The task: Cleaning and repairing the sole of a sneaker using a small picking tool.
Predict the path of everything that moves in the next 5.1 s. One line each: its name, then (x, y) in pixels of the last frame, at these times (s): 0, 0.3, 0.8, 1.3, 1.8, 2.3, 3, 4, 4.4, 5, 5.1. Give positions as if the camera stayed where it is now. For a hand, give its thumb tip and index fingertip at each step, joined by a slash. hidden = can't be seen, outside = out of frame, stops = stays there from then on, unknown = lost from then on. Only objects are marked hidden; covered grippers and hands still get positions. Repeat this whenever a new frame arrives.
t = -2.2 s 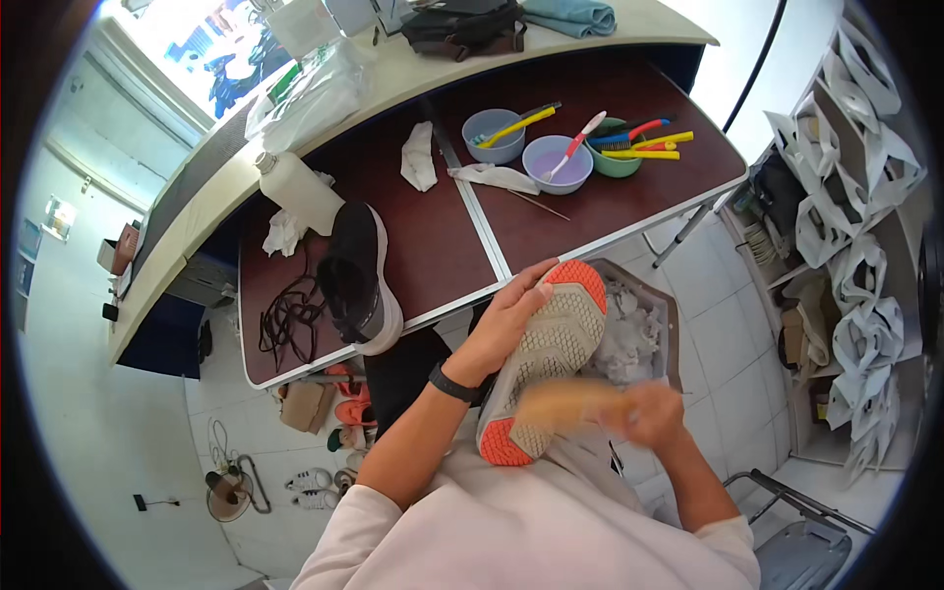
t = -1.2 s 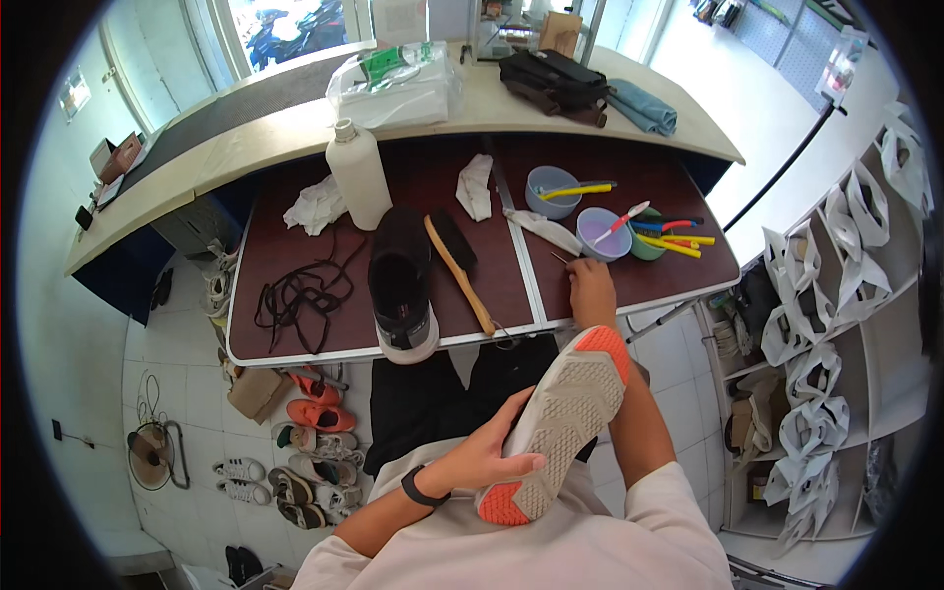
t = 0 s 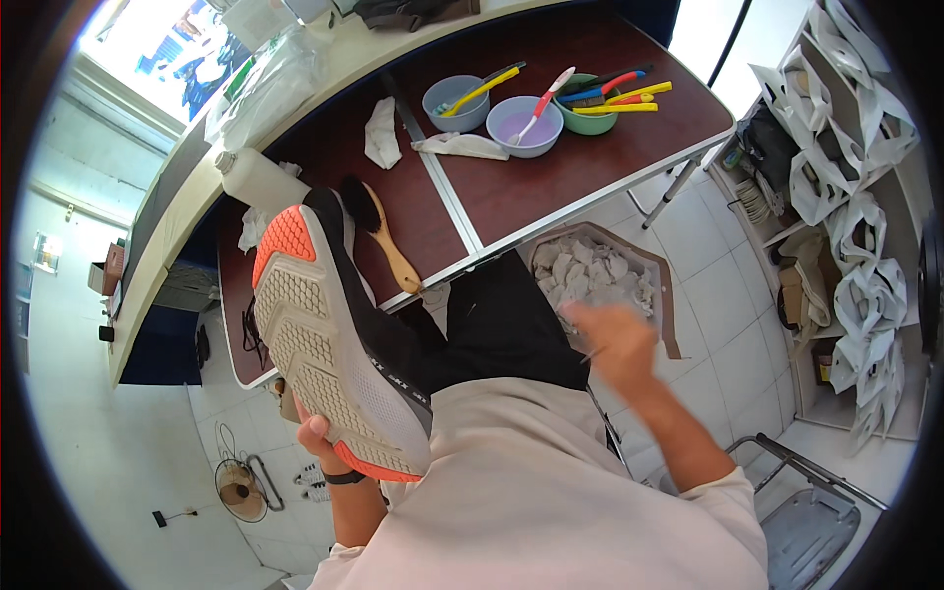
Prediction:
black sneaker with beige and orange sole: (336, 347) (316, 352) (301, 353) (301, 353) (329, 344) (514, 339) (547, 348) stops
thin metal picking tool: (593, 353) hidden hidden hidden hidden (635, 338) (648, 385) (631, 392) (620, 399) (631, 386) (628, 386)
left hand: (318, 423)/(320, 356) (302, 431)/(306, 362) (278, 428)/(291, 365) (278, 420)/(287, 361) (305, 418)/(308, 354) (500, 364)/(481, 303) (513, 322)/(531, 309) (527, 342)/(523, 314) (548, 361)/(525, 314) (545, 351)/(522, 313) (547, 353)/(524, 314)
right hand: (583, 343)/(568, 325) (602, 334)/(577, 321) (588, 360)/(563, 345) (620, 332)/(607, 312) (540, 308)/(548, 284) (616, 308)/(603, 292) (604, 380)/(609, 368) (589, 386)/(609, 381) (590, 381)/(603, 382) (594, 376)/(606, 372) (592, 376)/(605, 373)

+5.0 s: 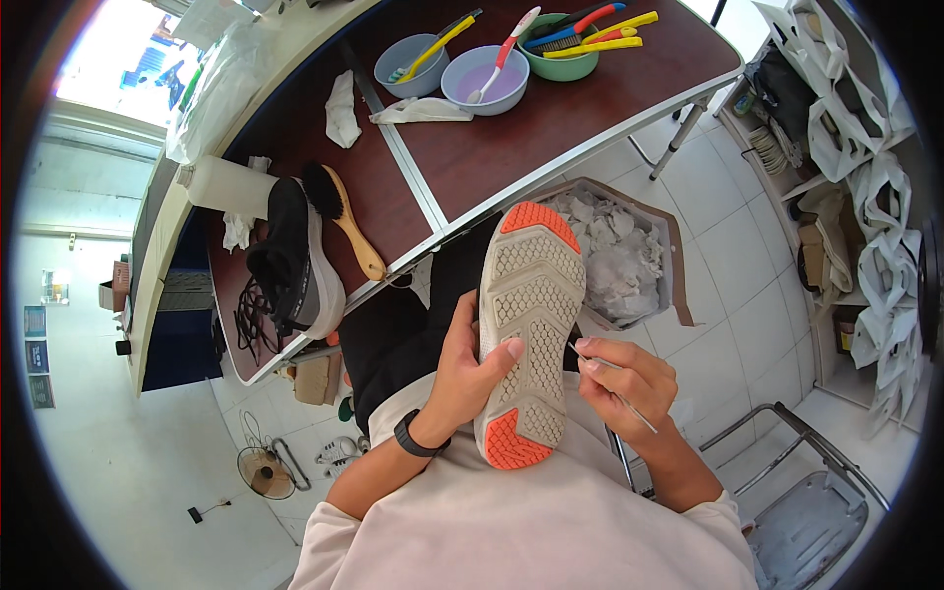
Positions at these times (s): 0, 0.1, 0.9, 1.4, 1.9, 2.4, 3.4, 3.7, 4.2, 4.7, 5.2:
thin metal picking tool: (615, 389) (612, 389) (619, 387) (613, 395) (606, 408) (620, 403) (615, 404) (609, 408) (625, 400) stops
left hand: (521, 341)/(500, 293) (524, 342)/(502, 294) (525, 346)/(503, 292) (517, 350)/(499, 292) (514, 357)/(499, 293) (529, 363)/(512, 294) (532, 361)/(511, 294) (536, 360)/(513, 294) (525, 363)/(509, 294) stops

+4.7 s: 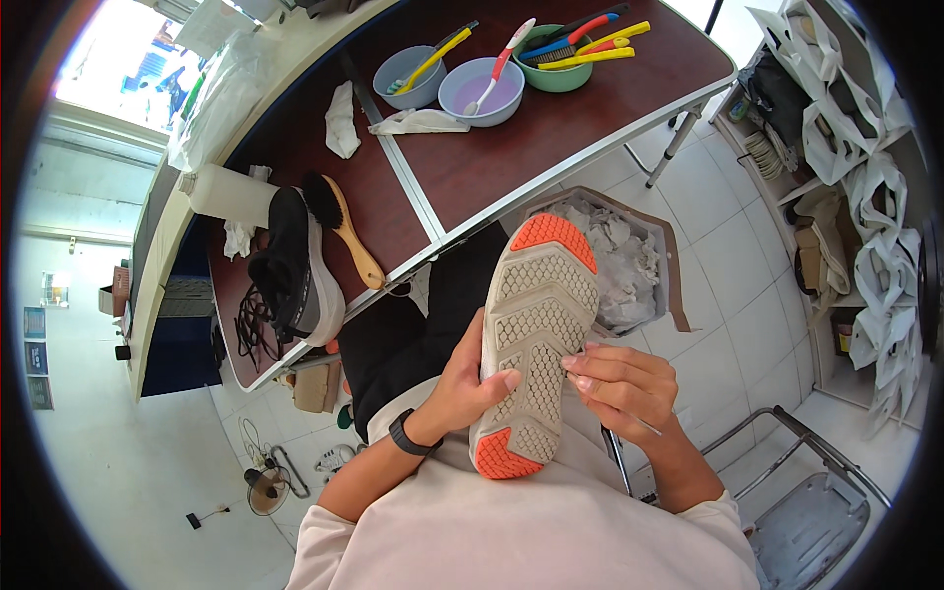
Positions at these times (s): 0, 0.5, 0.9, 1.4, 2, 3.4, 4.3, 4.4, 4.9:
thin metal picking tool: (617, 406) (614, 407) (609, 414) (605, 415) (614, 401) (611, 384) (614, 387) (611, 399) (613, 398)
left hand: (519, 374)/(511, 304) (523, 369)/(513, 304) (528, 372)/(513, 305) (529, 371)/(514, 306) (526, 365)/(515, 304) (530, 356)/(519, 304) stops
right hand: (573, 379)/(586, 381) (573, 377)/(588, 380) (568, 381)/(582, 382) (567, 383)/(579, 385) (575, 378)/(587, 378) (579, 355)/(590, 361) (575, 362)/(588, 368) stops

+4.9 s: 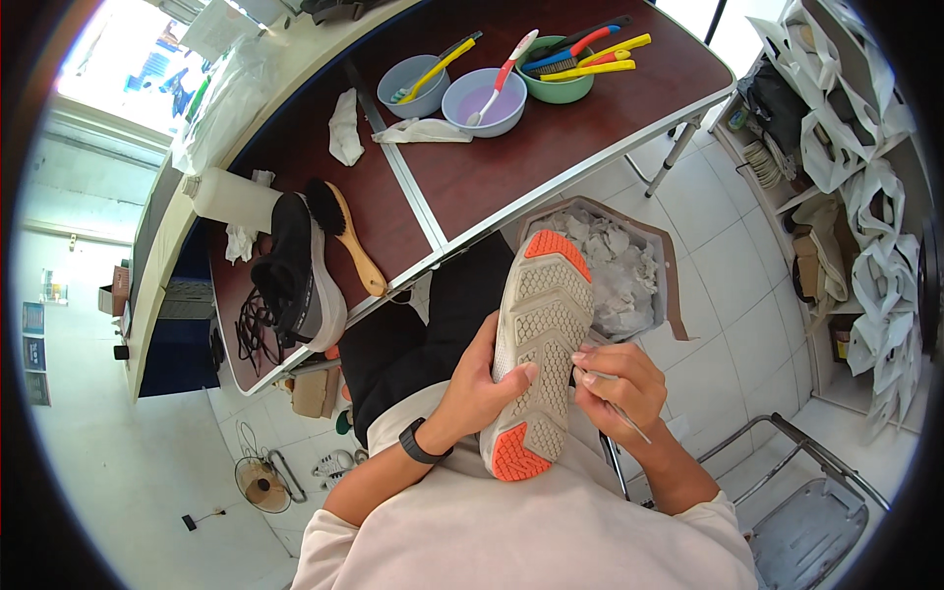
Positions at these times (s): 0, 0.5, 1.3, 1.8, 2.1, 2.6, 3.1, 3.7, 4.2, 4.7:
thin metal picking tool: (612, 406) (605, 401) (610, 407) (607, 403) (612, 387) (610, 389) (613, 383) (615, 390) (614, 398) (602, 404)

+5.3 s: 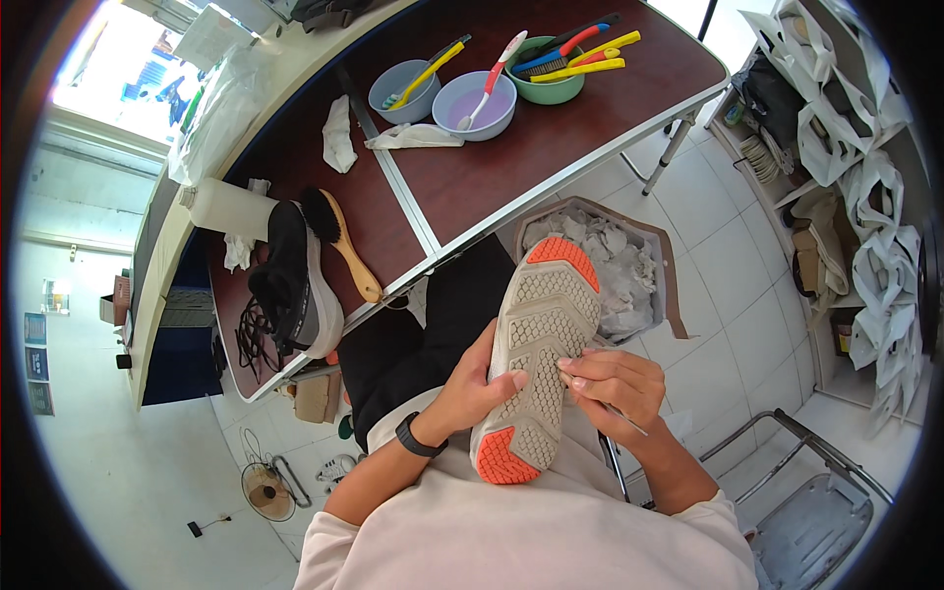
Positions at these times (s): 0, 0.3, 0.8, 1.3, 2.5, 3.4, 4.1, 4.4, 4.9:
black sneaker with beige and orange sole: (535, 360) (536, 359) (536, 358) (538, 358) (543, 313) (530, 325) stops
thin metal picking tool: (606, 406) (604, 402) (608, 393) (611, 387) (661, 342) (608, 385) (590, 385) (584, 389) (601, 391)
left hand: (525, 376)/(524, 316) (528, 377)/(526, 311) (529, 369)/(528, 315) (533, 367)/(531, 316) (542, 341)/(518, 274) (517, 350)/(502, 291) (521, 353)/(501, 291) unknown
right hand: (568, 380)/(582, 384) (568, 377)/(579, 381) (571, 365)/(585, 370) (573, 359)/(594, 367) (616, 314)/(634, 319) (556, 364)/(582, 370) (552, 355)/(575, 368) (549, 357)/(572, 371) (565, 357)/(586, 366)

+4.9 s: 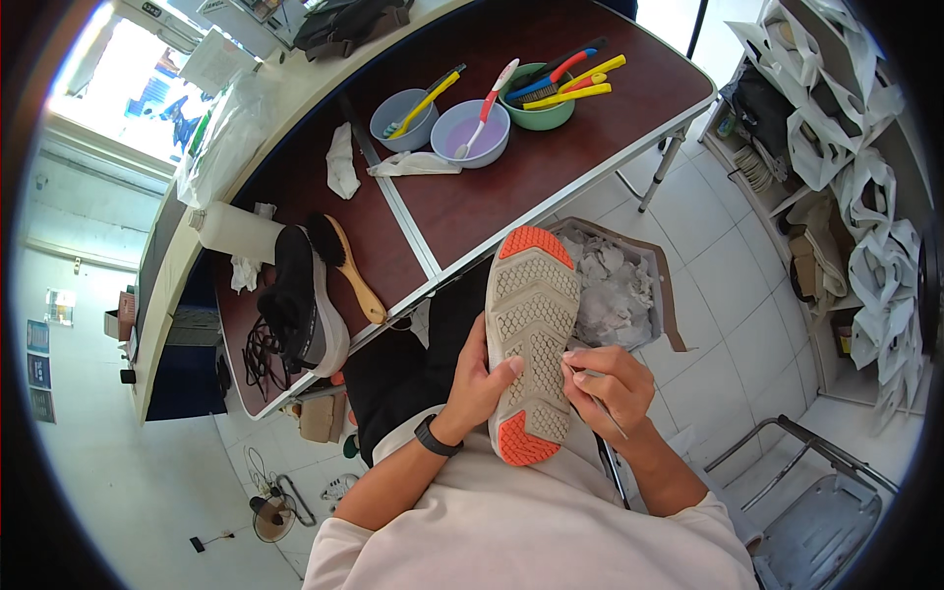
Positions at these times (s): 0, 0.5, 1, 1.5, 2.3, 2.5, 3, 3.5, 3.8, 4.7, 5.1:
thin metal picking tool: (597, 403) (596, 393) (601, 398) (598, 402) (599, 399) (617, 391) (588, 406) (595, 402) (591, 396) (596, 388) (593, 396)
left hand: (520, 361)/(509, 310) (519, 366)/(514, 313) (525, 365)/(518, 311) (528, 373)/(524, 314) (534, 369)/(529, 314) unknown

